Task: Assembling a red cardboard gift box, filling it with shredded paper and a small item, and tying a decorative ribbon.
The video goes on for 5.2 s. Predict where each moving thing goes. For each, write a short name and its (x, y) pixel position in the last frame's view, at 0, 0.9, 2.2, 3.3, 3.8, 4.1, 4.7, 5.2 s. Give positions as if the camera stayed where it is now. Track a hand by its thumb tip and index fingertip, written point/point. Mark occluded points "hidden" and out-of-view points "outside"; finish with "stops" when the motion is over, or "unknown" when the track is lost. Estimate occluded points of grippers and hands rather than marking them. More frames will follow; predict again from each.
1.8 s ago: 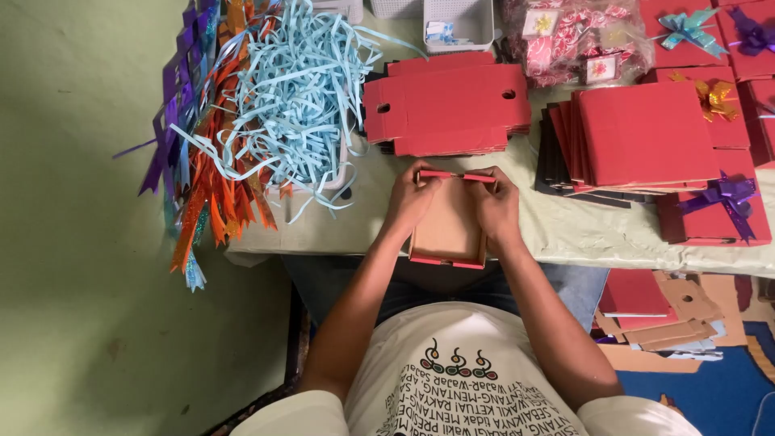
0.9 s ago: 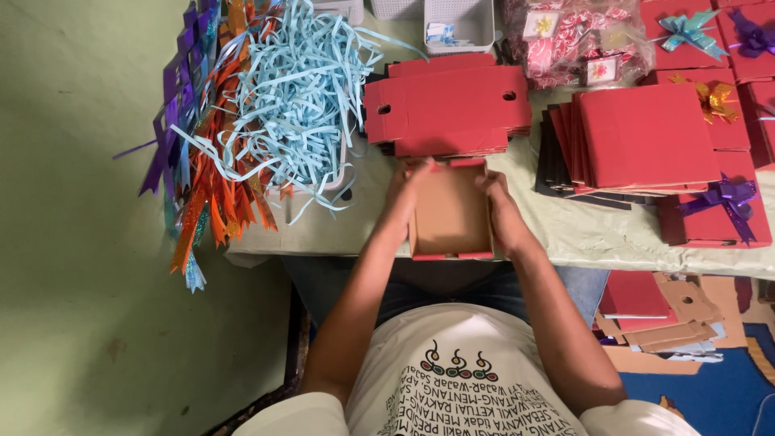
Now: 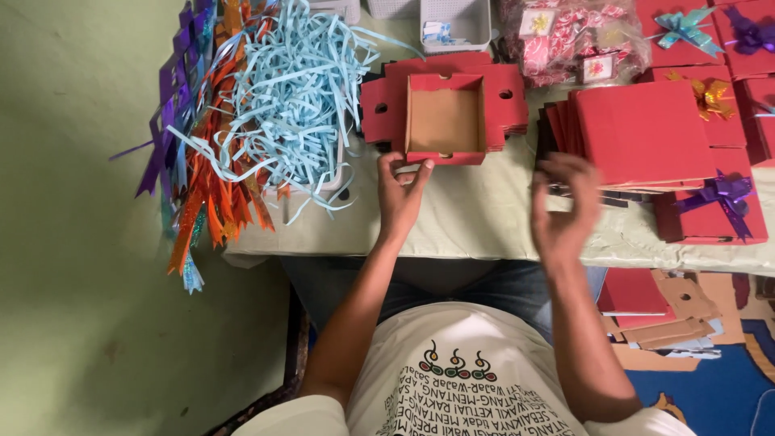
red cardboard box tray: (444, 119) (449, 112) (449, 112) (477, 151) (468, 170) (467, 174) (446, 188) (435, 197)
red cardboard box sleeve: (644, 133) (654, 134) (460, 184) (367, 103) (388, 110) (391, 114) stops
left hand: (427, 165)/(400, 156) (444, 199)/(438, 197) (465, 180)/(438, 156) (346, 86)/(357, 95) (374, 96)/(373, 107) (377, 99)/(373, 104) (397, 103)/(372, 101) (397, 114)/(377, 107)
right hand: (538, 173)/(541, 166) (668, 146)/(729, 140) (482, 204)/(508, 175) (516, 174)/(515, 160) (509, 182)/(510, 168) (510, 184)/(512, 164) (492, 197)/(488, 170) (475, 198)/(473, 179)

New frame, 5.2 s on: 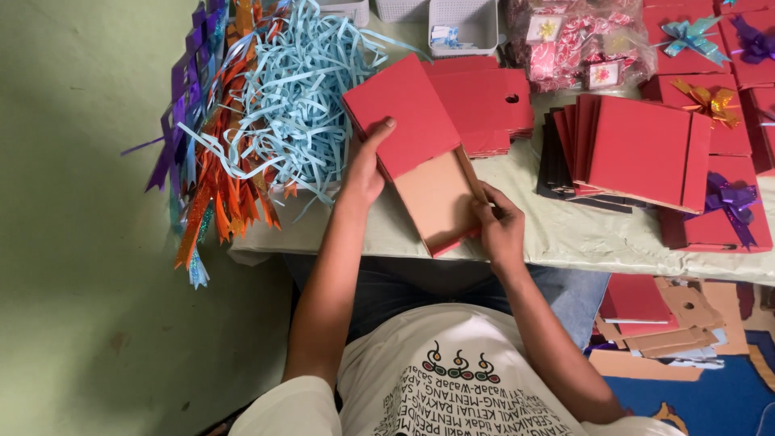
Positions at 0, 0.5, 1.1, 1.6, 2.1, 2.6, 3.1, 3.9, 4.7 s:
red cardboard box tray: (440, 200) (438, 224) (456, 206) (455, 204) (442, 211) (444, 223) (446, 224) (468, 203) (466, 182)
red cardboard box sleeve: (401, 116) (417, 131) (404, 126) (402, 124) (411, 129) (418, 138) (422, 141) (421, 133) (405, 132)
left hand: (404, 117)/(384, 110) (418, 130)/(406, 125) (398, 116)/(390, 115) (398, 117)/(388, 117) (413, 121)/(397, 121) (419, 134)/(402, 129) (428, 144)/(410, 134) (426, 146)/(416, 142) (409, 136)/(392, 132)
right hand: (479, 201)/(478, 183) (462, 206)/(458, 184) (485, 198)/(492, 174) (486, 201)/(492, 175) (475, 205)/(478, 181) (473, 202)/(473, 165) (474, 205)/(478, 188) (529, 187)/(520, 185) (520, 178)/(517, 173)

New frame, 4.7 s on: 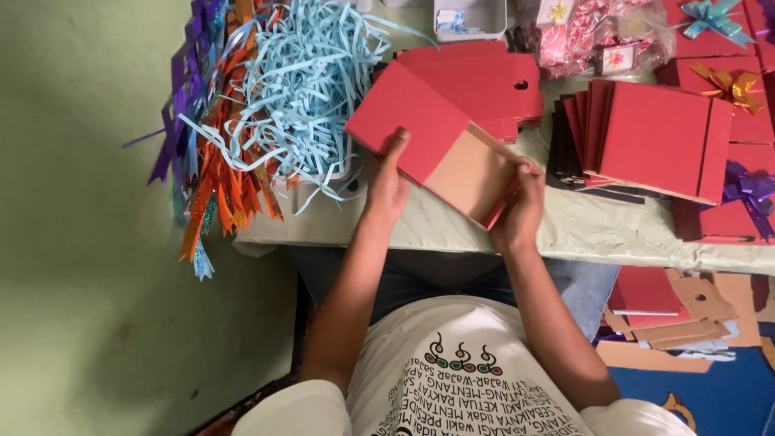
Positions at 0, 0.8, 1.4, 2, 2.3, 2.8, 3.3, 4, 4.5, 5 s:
red cardboard box tray: (470, 172) (490, 190) (491, 190) (485, 176) (459, 134) (404, 138) (377, 143) stops
red cardboard box sleeve: (407, 121) (421, 161) (431, 160) (441, 113) (455, 71) (435, 69) (425, 69) stops
left hand: (410, 126)/(393, 121) (396, 136)/(383, 119) (413, 130)/(398, 104) (359, 107)/(372, 98) (433, 141)/(415, 110) (406, 144)/(393, 115) (372, 165)/(359, 149) (318, 130)/(307, 116) (332, 122)/(326, 93) (322, 107)/(310, 90)
right hand: (525, 168)/(522, 163) (534, 160)/(525, 164) (528, 163)/(519, 170) (538, 163)/(522, 161) (512, 150)/(504, 150) (462, 154)/(482, 140) (305, 121)/(285, 76) (318, 83)/(303, 69) (315, 119)/(309, 112) (319, 94)/(319, 96)

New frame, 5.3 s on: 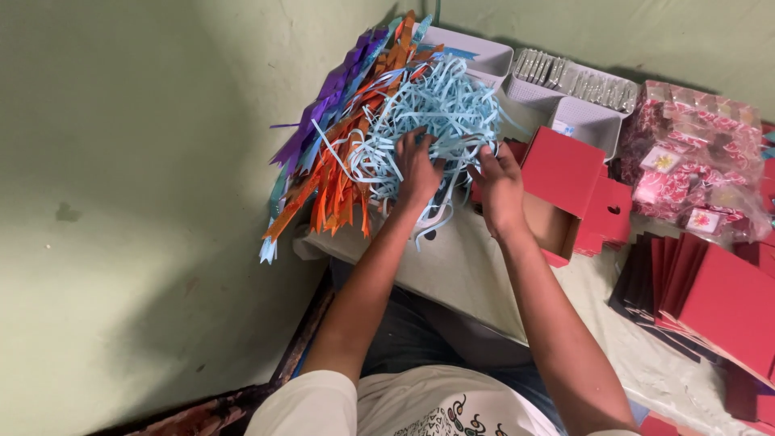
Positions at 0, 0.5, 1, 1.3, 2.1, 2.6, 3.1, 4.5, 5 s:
bunch of light blue shredded paper: hidden hidden (455, 147) (459, 144) (453, 150) (476, 143) (517, 136) (559, 213) (546, 220)
left hand: (442, 159)/(436, 143) (441, 151)/(437, 145) (445, 161)/(437, 138) (443, 160)/(426, 119) (440, 164)/(433, 139) (441, 160)/(428, 143) (436, 161)/(423, 138) (383, 145)/(372, 155) (505, 214)/(499, 169)
right hand: (485, 145)/(475, 147) (419, 161)/(444, 131) (451, 143)/(450, 142) (455, 135)/(452, 133) (452, 147)/(443, 155) (479, 129)/(470, 145) (558, 110)/(541, 127) (576, 189)/(569, 226) (549, 193)/(552, 229)

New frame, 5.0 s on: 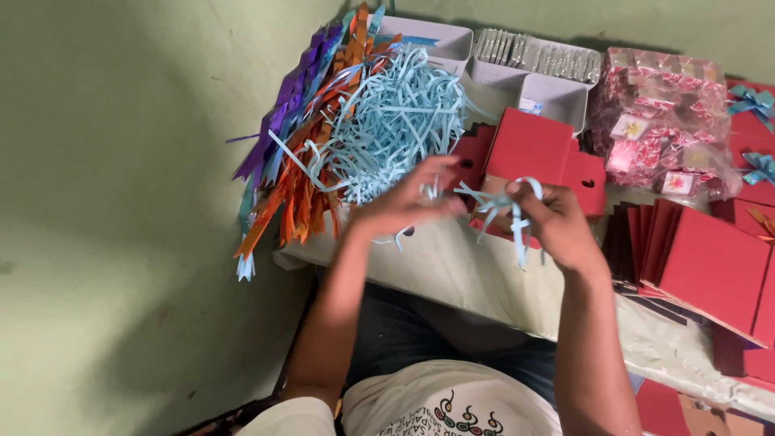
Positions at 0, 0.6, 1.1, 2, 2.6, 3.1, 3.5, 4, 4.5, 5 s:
bunch of light blue shredded paper: (509, 208) (486, 204) (456, 220) (445, 236) (438, 261) (469, 244) (471, 242) (464, 248) (454, 241) (454, 218)
left hand: (465, 207)/(458, 160) (479, 205)/(484, 194) (447, 180)/(448, 173) (441, 212)/(450, 220) (437, 239)/(445, 241) (438, 228)/(446, 230) (450, 219)/(458, 221) (459, 223)/(467, 227) (447, 212)/(459, 210) (461, 180)/(481, 198)
right hand: (508, 180)/(515, 217) (523, 187)/(502, 205) (454, 209)/(458, 228) (445, 237)/(449, 211) (445, 269)/(438, 227) (356, 246)/(379, 200) (392, 214)/(387, 203) (457, 164)/(445, 178) (517, 174)/(506, 203) (462, 197)/(469, 236)

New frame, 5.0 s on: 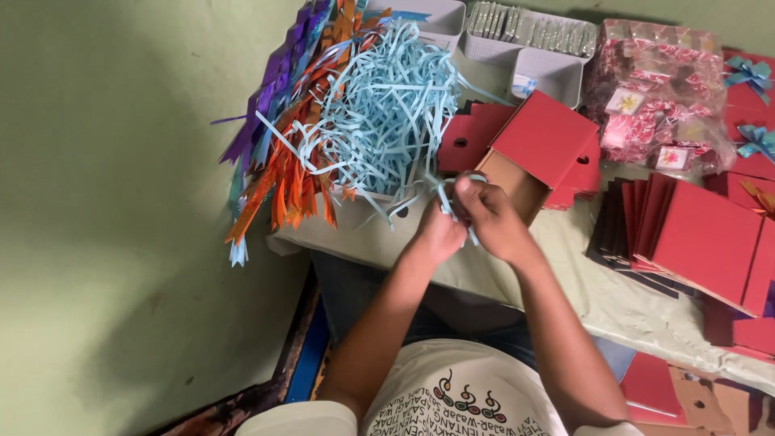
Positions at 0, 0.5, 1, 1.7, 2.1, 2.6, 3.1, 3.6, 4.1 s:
red cardboard box tray: (516, 184) (516, 184) (516, 184) (516, 184) (516, 184) (516, 184) (524, 194) stops
bunch of light blue shredded paper: (452, 200) (472, 199) (493, 211) (536, 209) (561, 203) (507, 171) (520, 190) (526, 193) (519, 181)
left hand: (459, 160)/(479, 179) (471, 164)/(474, 173) (483, 169)/(487, 175) (538, 218)/(545, 181) (542, 215)/(529, 159) (499, 184)/(497, 163) (514, 191)/(511, 179) (506, 190)/(509, 177) (504, 194)/(506, 176)
right hand: (459, 179)/(468, 219) (461, 195)/(475, 189) (510, 224)/(525, 199) (548, 190)/(533, 183) (567, 180)/(565, 178) (494, 186)/(511, 147) (506, 206)/(537, 152) (533, 191)/(558, 187) (518, 198)/(523, 186)

